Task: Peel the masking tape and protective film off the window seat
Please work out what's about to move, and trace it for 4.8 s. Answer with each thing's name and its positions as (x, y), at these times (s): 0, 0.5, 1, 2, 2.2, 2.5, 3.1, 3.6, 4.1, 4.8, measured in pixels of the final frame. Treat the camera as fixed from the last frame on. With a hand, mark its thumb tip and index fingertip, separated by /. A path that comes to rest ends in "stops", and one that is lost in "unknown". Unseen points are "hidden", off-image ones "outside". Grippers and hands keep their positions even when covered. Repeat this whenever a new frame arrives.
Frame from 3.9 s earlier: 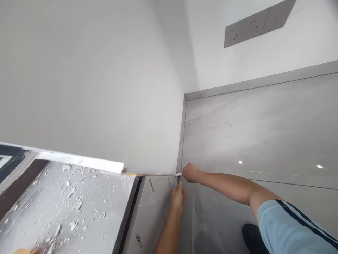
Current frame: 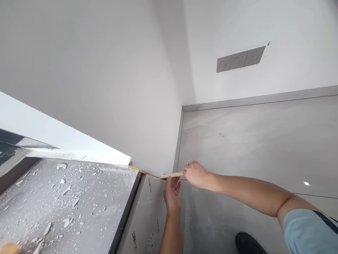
long strip of yellow masking tape: (167, 176) (168, 175) (168, 173) (150, 174) (149, 173) (153, 168) (157, 160) (157, 157) (157, 156) (152, 159)
left hand: (170, 177)/(173, 174) (168, 174)/(171, 174) (174, 173)/(177, 174) (181, 169)/(182, 171) unknown
right hand: (191, 177)/(189, 176) (195, 175)/(193, 175) (201, 176)/(201, 177) (158, 176)/(161, 174) (159, 172)/(161, 174) (163, 167)/(164, 169) (169, 156)/(171, 159) (173, 151)/(176, 156) (175, 150)/(178, 155) (169, 156)/(176, 161)

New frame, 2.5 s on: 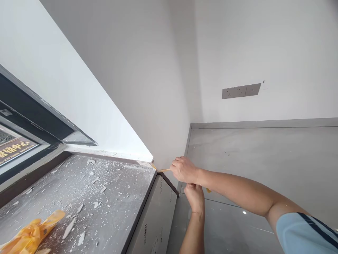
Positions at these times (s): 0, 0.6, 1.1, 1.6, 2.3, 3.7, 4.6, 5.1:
long strip of yellow masking tape: (167, 170) (172, 162) (173, 159) (175, 156) (174, 156) (149, 189) (139, 188) (138, 189)
left hand: (196, 181)/(201, 186) (197, 175)/(202, 175) (168, 171)/(168, 171) (160, 159)/(163, 165) (158, 159)/(158, 161) (145, 158)/(143, 158) (142, 160)/(144, 160) (141, 162)/(144, 161)
right hand: (175, 170)/(176, 172) (182, 160)/(183, 163) (186, 155)/(188, 159) (188, 152)/(191, 157) (186, 153)/(191, 158) (165, 156)/(164, 160) (152, 159)/(156, 162) (150, 159)/(153, 161)

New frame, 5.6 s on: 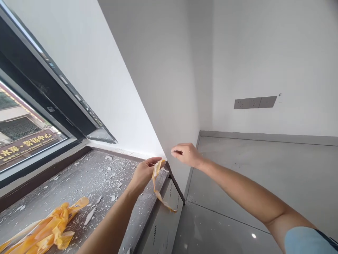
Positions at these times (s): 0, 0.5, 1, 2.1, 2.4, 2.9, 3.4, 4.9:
long strip of yellow masking tape: (156, 190) (164, 182) stops
right hand: (173, 152)/(171, 154) (173, 162)/(171, 165) (174, 163)/(170, 166) (180, 169)/(176, 170) (176, 167)/(173, 171) (175, 167)/(173, 172) (175, 167)/(173, 171) (176, 168)/(175, 169)

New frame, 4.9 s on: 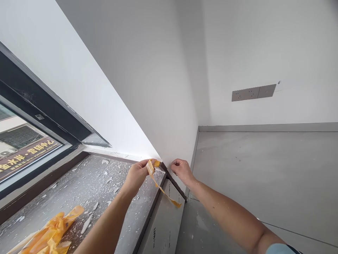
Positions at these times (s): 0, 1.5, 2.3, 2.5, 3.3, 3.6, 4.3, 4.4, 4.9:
long strip of yellow masking tape: (157, 186) (158, 185) (158, 185) (158, 185) (151, 193) (146, 200) (156, 195) (159, 193) (162, 190)
small scrap of yellow masking tape: hidden (171, 171) (175, 174) (179, 175) hidden hidden hidden hidden hidden
left hand: (156, 163)/(158, 160) (156, 162)/(158, 160) (156, 162)/(158, 160) (157, 164)/(157, 160) (152, 166)/(155, 164) (148, 172)/(154, 167) (148, 171)/(151, 165) (150, 163)/(152, 163) (158, 161)/(159, 167)
right hand: (172, 168)/(171, 170) (175, 170)/(176, 172) (181, 175)/(182, 175) (187, 175)/(189, 176) (170, 167)/(165, 167) (154, 172)/(151, 174) (173, 168)/(170, 165) (175, 168)/(172, 167) (175, 169)/(172, 169)

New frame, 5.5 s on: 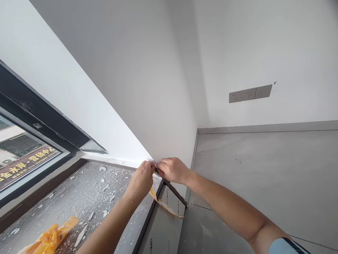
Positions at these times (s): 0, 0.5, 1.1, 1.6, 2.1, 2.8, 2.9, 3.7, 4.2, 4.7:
long strip of yellow masking tape: (157, 200) (158, 198) (159, 192) (154, 195) (150, 196) (151, 185) (151, 184) (157, 184) (155, 184) (155, 189)
left hand: (151, 167)/(154, 173) (156, 172)/(153, 171) (150, 174)/(150, 176) (145, 170)/(146, 172) (137, 169)/(140, 172) (139, 171)/(145, 168) (139, 169)/(146, 166) (147, 166)/(148, 171) (144, 167)/(145, 172) (148, 173)/(151, 170)
right hand: (159, 170)/(161, 172) (158, 168)/(160, 168) (158, 167)/(161, 170) (158, 166)/(160, 168) (157, 166)/(158, 168) (148, 170)/(150, 170) (146, 171)/(148, 169) (162, 162)/(164, 167) (159, 168)/(161, 171) (158, 161)/(159, 163)

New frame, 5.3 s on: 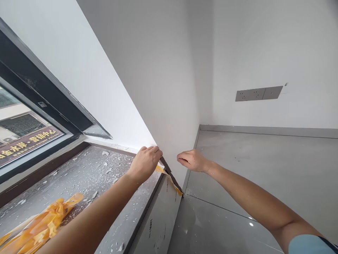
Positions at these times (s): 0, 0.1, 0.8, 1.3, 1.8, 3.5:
long strip of yellow masking tape: (165, 172) (166, 172) (165, 173) (166, 173) (163, 171) (156, 176)
left hand: (156, 156)/(159, 160) (155, 156)/(160, 160) (157, 157)/(160, 160) (156, 155)/(160, 156) (150, 149)/(148, 152) (148, 148)/(145, 154)
right hand: (180, 160)/(178, 162) (180, 161)/(178, 164) (184, 170)/(185, 176) (185, 177)/(185, 182) (183, 180)/(184, 185) (181, 187)/(180, 192)

